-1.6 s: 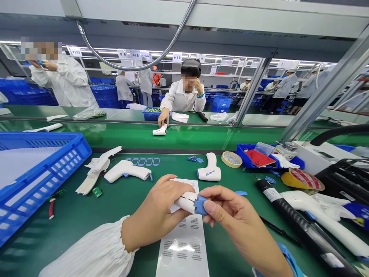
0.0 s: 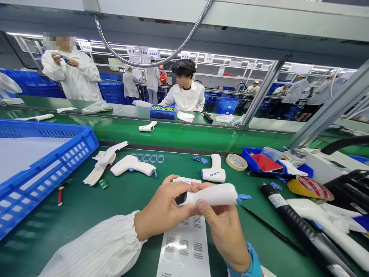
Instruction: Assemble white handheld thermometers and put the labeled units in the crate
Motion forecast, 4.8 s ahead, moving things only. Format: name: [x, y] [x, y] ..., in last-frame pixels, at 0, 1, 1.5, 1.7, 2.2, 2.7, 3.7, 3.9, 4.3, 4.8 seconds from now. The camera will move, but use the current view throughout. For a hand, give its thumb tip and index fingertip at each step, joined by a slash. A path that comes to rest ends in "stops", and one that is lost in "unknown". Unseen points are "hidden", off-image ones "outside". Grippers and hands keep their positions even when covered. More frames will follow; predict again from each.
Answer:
white handheld thermometer with blue trim: [209, 196] [170, 214] [195, 216] [184, 227] [178, 235] [180, 238] [181, 209] [181, 213] [181, 223] [181, 239]
left hand: [200, 208]/[200, 195] [181, 172]/[174, 195] [191, 181]/[190, 197] [197, 189]/[192, 209] [188, 175]/[189, 206] [186, 177]/[191, 210] [185, 179]/[188, 207] unknown
right hand: [200, 199]/[200, 188] [134, 275]/outside [157, 273]/outside outside [209, 219]/[205, 214] [204, 214]/[203, 218] unknown

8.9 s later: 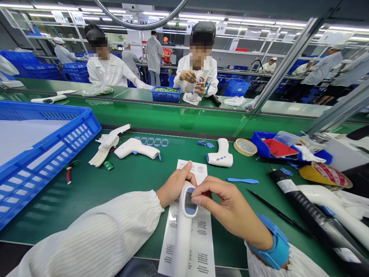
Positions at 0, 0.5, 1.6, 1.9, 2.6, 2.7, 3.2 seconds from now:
white handheld thermometer with blue trim: [186, 219] [186, 220] [186, 219] [186, 220] [186, 221] [187, 220] [187, 203]
left hand: [192, 160]/[195, 191] [192, 160]/[194, 191] [192, 161]/[193, 191] [192, 161]/[193, 190] [194, 161]/[189, 189] [194, 162]/[189, 189] [171, 146]/[184, 168]
right hand: [194, 196]/[193, 200] [194, 196]/[193, 200] [193, 196]/[191, 197] [196, 187]/[192, 184] [189, 197]/[188, 188] [193, 185]/[190, 190] [187, 222]/[177, 205]

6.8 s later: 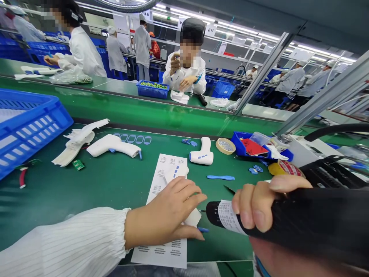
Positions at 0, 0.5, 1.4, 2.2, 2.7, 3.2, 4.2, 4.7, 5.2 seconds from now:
white handheld thermometer with blue trim: [181, 185] [182, 189] [189, 190] [196, 193] [186, 192] [177, 196] [192, 109] stops
black electric screwdriver: hidden [276, 198] hidden [280, 207] stops
black tweezers: [229, 190] [229, 190] [229, 190] [229, 190] [242, 203] [240, 202] [244, 208] stops
white thermometer with blue buttons: [204, 154] [204, 154] [204, 154] [204, 154] [204, 154] [204, 154] [204, 154] [196, 179] [181, 183]
left hand: [204, 234]/[204, 203] [199, 236]/[199, 208] [199, 243]/[203, 209] [183, 170]/[179, 159] [172, 158]/[174, 155] [168, 155]/[172, 155] [162, 152]/[169, 156] [171, 156]/[176, 153] [188, 196]/[199, 179]

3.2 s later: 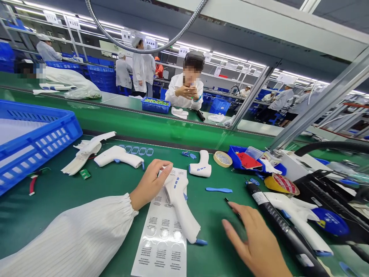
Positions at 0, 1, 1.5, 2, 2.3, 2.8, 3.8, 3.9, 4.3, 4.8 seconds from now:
white handheld thermometer with blue trim: [180, 200] [192, 128] [192, 128] [192, 128] [192, 128] [192, 128] [192, 128] hidden hidden hidden
white thermometer with blue buttons: [202, 166] [202, 166] [196, 190] [182, 191] [176, 204] [170, 225] [162, 225] [162, 226] [160, 217] [148, 214]
left hand: [170, 166]/[173, 166] [165, 163]/[170, 167] [174, 167]/[178, 164] [188, 203]/[198, 188] [187, 235]/[200, 198] [172, 240]/[182, 229] [172, 260]/[165, 263] [169, 253]/[161, 256] [160, 272]/[165, 264] [138, 237]/[145, 236]
right hand: [226, 223]/[226, 206] [202, 147]/[201, 143] [209, 169]/[198, 168] [198, 195]/[192, 174] [184, 222]/[177, 194] [174, 251]/[177, 208] [178, 247]/[181, 262] unknown

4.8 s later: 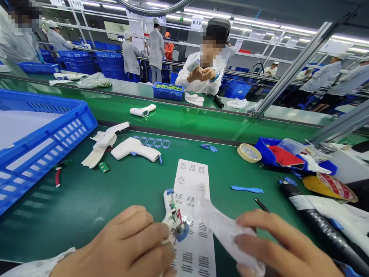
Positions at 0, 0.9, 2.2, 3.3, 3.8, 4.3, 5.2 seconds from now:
white thermometer with blue buttons: [174, 221] [207, 238] [201, 209] [171, 162] [184, 172] [176, 171] [177, 171]
white plastic housing half: [228, 232] [217, 188] stops
small blue trigger piece: [206, 146] [206, 146] [206, 146] [205, 147] [193, 194] [191, 181] [192, 183]
left hand: [169, 257]/[175, 251] [208, 220]/[205, 189] [203, 210]/[204, 196] [174, 161]/[173, 159] [193, 183]/[195, 170] [188, 174]/[188, 161] [190, 176]/[189, 164]

